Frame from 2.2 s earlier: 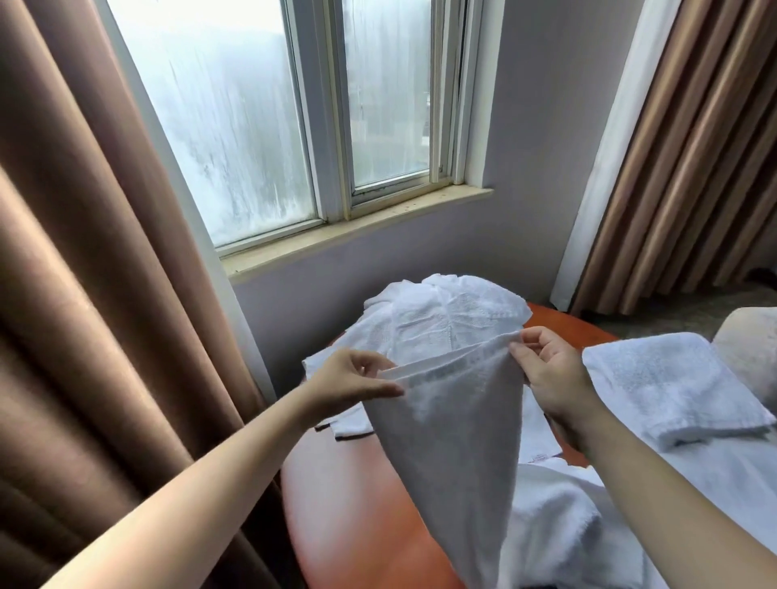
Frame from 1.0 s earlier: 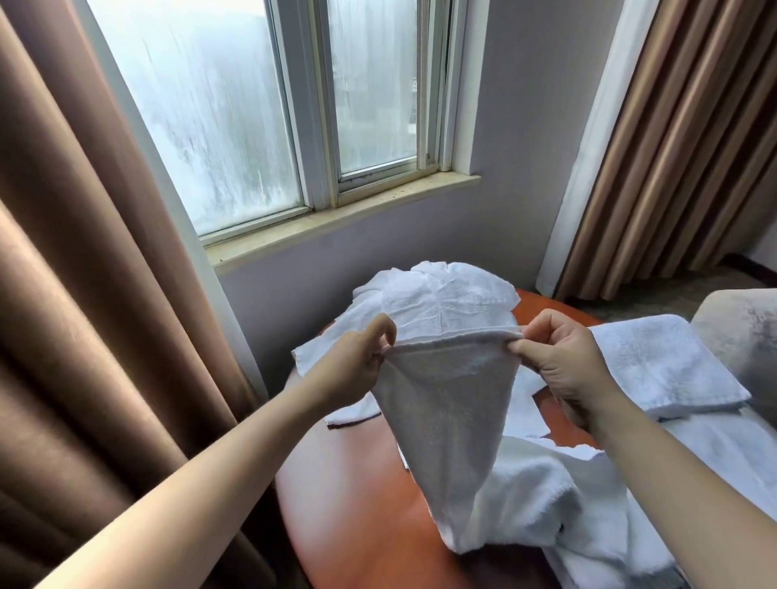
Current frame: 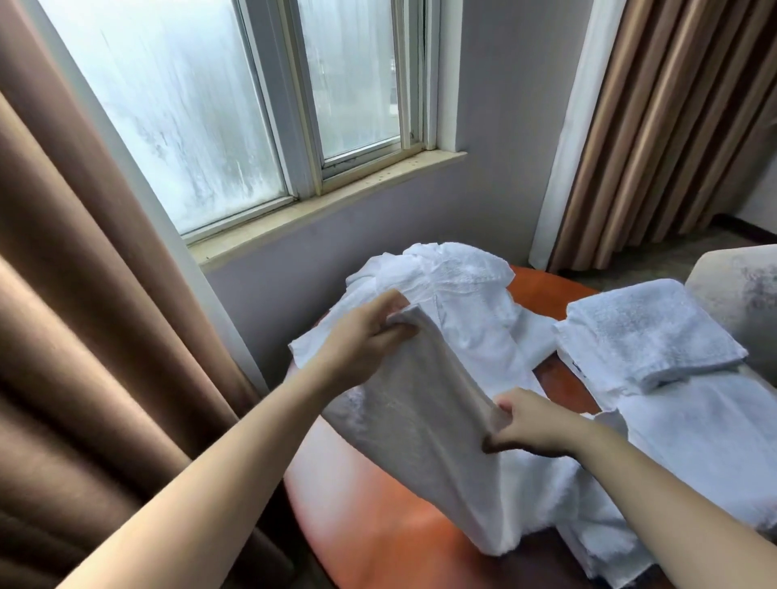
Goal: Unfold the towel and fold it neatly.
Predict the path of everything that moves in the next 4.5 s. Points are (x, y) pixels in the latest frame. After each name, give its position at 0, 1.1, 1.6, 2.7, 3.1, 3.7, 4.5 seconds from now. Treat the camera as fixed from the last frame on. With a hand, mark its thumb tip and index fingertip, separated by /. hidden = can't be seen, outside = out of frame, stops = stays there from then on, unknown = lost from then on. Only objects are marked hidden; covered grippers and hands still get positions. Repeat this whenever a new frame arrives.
white towel with red logo: (455, 449) (412, 445) (412, 429) (411, 394) (400, 431) (410, 379) (410, 387)
left hand: (416, 322)/(406, 324) (375, 324)/(375, 323) (365, 330)/(371, 329) (312, 296)/(312, 296) (297, 297)/(297, 296) (338, 296)/(331, 268) (357, 337)/(356, 291)
right hand: (485, 451)/(498, 443) (400, 423)/(392, 398) (433, 415)/(445, 416) (451, 396)/(476, 396) (428, 454)/(444, 428) (453, 378)/(450, 377) (456, 393)/(454, 392)

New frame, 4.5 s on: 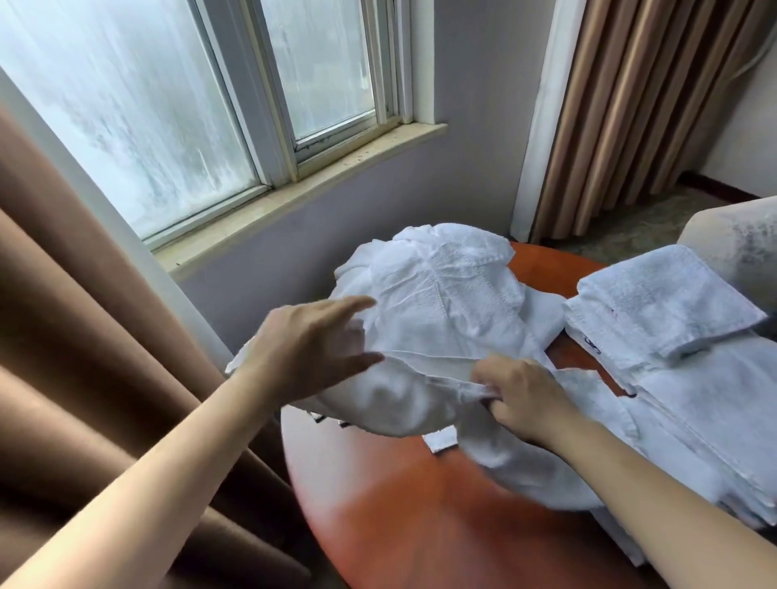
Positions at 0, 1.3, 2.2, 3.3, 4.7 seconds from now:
white towel with red logo: (443, 398) (437, 433) (423, 418) (464, 469) (437, 431)
left hand: (382, 352)/(372, 297) (405, 372)/(411, 375) (363, 345)/(363, 345) (480, 415)/(463, 398) (437, 370)/(415, 376)
right hand: (488, 396)/(485, 394) (463, 453)/(475, 447) (496, 430)/(496, 430) (478, 403)/(468, 404) (524, 363)/(540, 359)

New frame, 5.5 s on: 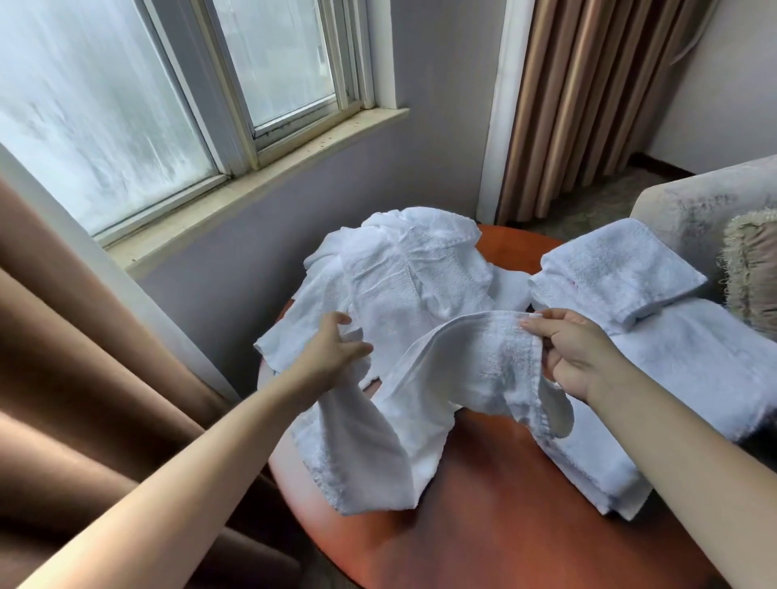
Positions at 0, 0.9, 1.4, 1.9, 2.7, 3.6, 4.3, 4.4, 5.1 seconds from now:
white towel with red logo: (413, 407) (406, 358) (440, 334) (425, 380) (386, 359) (429, 438) (445, 473) (449, 479) (451, 500)
left hand: (372, 341)/(353, 318) (390, 255)/(369, 273) (199, 297)/(195, 311) (382, 278)/(374, 291) (384, 284)/(397, 272) (364, 336)/(360, 310) (467, 561)/(431, 535) outside/(453, 560) outside/(438, 567)
right hand: (516, 325)/(533, 315) (443, 265)/(452, 251) (645, 248)/(646, 241) (437, 290)/(448, 278) (404, 317)/(410, 256) (468, 416)/(473, 421) (518, 525)/(513, 521) (518, 527)/(510, 518) (558, 583)/(529, 557)

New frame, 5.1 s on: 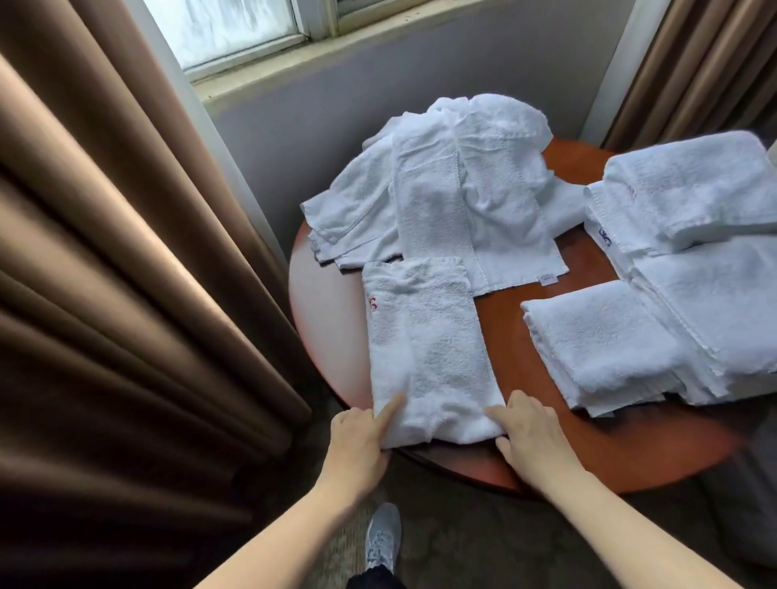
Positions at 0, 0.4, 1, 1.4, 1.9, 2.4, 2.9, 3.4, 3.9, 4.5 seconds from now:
white towel with red logo: (427, 352) (429, 348) (432, 316) (416, 292) (422, 292) (421, 288) (419, 287) (417, 296) (425, 302) (582, 311)
left hand: (381, 452)/(399, 392) (399, 426)/(401, 404) (395, 357)/(403, 345) (373, 266)/(378, 278) (377, 279)/(384, 284) (375, 269)/(367, 273) (378, 253)/(382, 231) (394, 266)/(367, 257) (403, 297)/(405, 301) (571, 327)/(547, 305)
right hand: (503, 443)/(484, 417) (481, 478)/(464, 412) (478, 310)/(489, 298) (452, 307)/(451, 283) (450, 274)/(455, 274) (462, 264)/(473, 273) (451, 263)/(454, 246) (443, 273)/(476, 260) (454, 301)/(458, 303) (653, 300)/(648, 305)

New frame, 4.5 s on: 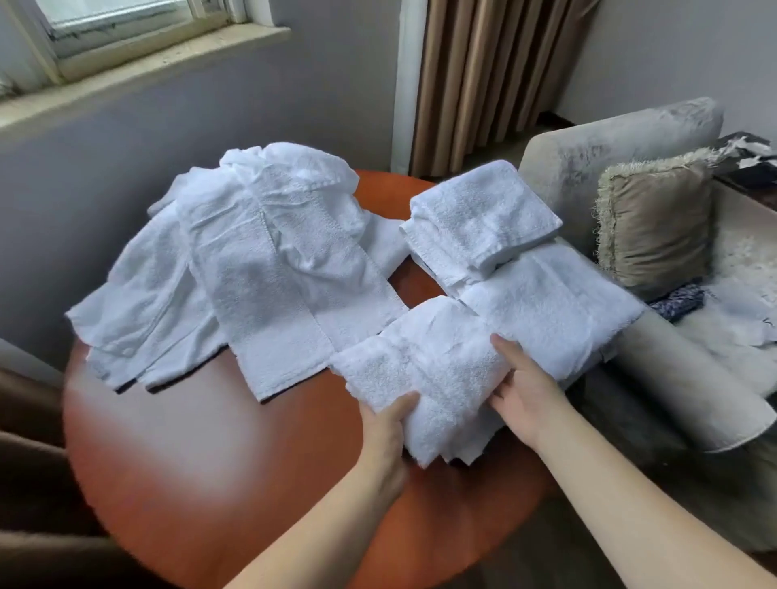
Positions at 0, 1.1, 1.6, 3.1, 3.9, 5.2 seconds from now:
white towel with red logo: (427, 370) (444, 402) (409, 339) (451, 388) (451, 373) (451, 373)
left hand: (422, 395)/(396, 368) (392, 370)/(431, 363) (396, 331)/(397, 311) (407, 421)/(410, 403) (333, 361)/(340, 353) (258, 370)/(266, 358)
right hand: (481, 344)/(480, 342) (473, 338)/(453, 321) (450, 328)/(423, 349) (448, 353)/(453, 318) (381, 335)/(381, 324) (366, 317)/(363, 316)

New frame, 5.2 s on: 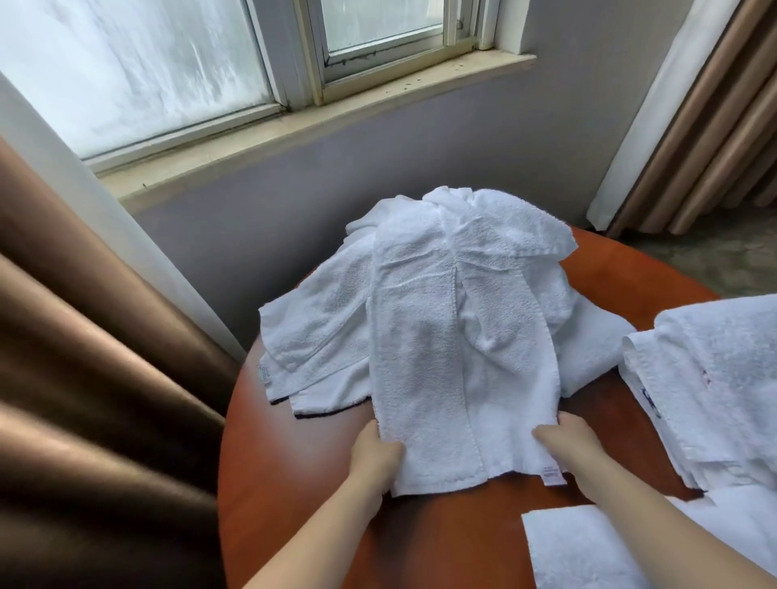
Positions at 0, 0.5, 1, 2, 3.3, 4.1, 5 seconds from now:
white towel with small tag: (461, 346) (409, 380) (332, 551) (273, 542) (383, 553) (408, 466) (389, 358)
left hand: (396, 449)/(405, 432) (334, 465)/(348, 437) outside outside outside (396, 436)/(384, 417) (381, 275)/(354, 271)
right hand: (536, 432)/(531, 428) (508, 488)/(489, 462) outside outside outside (432, 560)/(436, 539) (425, 352)/(432, 332)

